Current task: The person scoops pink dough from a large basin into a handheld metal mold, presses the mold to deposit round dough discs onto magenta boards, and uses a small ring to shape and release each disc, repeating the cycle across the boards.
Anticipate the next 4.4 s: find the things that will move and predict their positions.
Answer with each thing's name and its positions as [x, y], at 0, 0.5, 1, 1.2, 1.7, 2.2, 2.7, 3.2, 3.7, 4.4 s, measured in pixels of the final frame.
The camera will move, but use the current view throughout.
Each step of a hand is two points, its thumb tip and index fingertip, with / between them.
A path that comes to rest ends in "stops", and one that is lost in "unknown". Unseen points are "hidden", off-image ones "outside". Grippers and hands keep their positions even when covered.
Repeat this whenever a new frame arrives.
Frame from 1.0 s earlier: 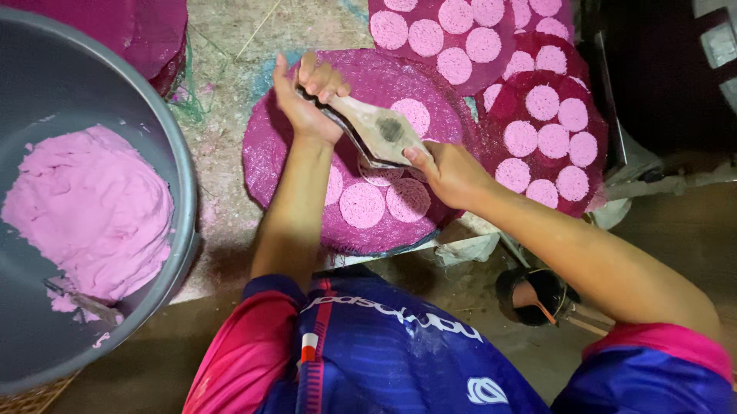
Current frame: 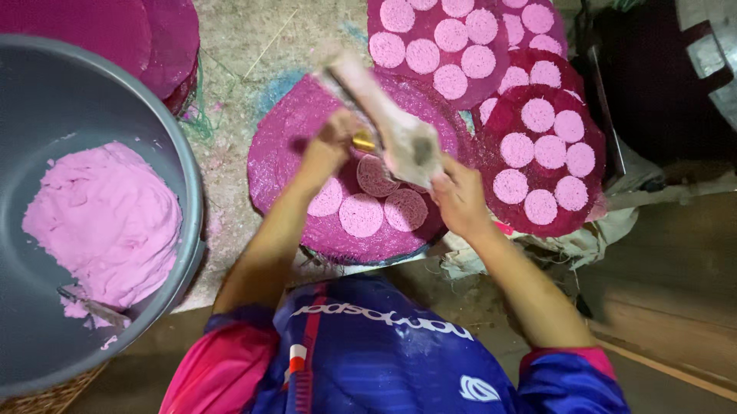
metal dough press with brass nozzle: [397, 136] [515, 160] [467, 167] [368, 224] [189, 403] outside [17, 271] outside outside outside
small thin white ring: [378, 175] [378, 174] [314, 132] [307, 115] stops
flat metal dough spatula: [94, 307] [94, 307] [94, 307] [94, 307] [94, 307] [94, 307] [94, 307] [94, 307] [121, 234] outside
scoop of pink dough: hidden hidden hidden hidden hidden hidden hidden hidden [110, 252] outside
left hand: [354, 146]/[356, 115] [380, 202]/[378, 140] [353, 155]/[342, 94] [374, 263]/[370, 204] [182, 388]/[191, 356] [4, 337]/[50, 302] [40, 309]/[61, 292] outside outside outside
right hand: [437, 172]/[423, 174] [523, 216]/[481, 201] [502, 198]/[452, 234] [420, 266]/[418, 228] [241, 387]/[260, 329] [66, 219]/[44, 232] outside [62, 268]/[26, 246] [145, 229]/[140, 220] outside/[0, 268]

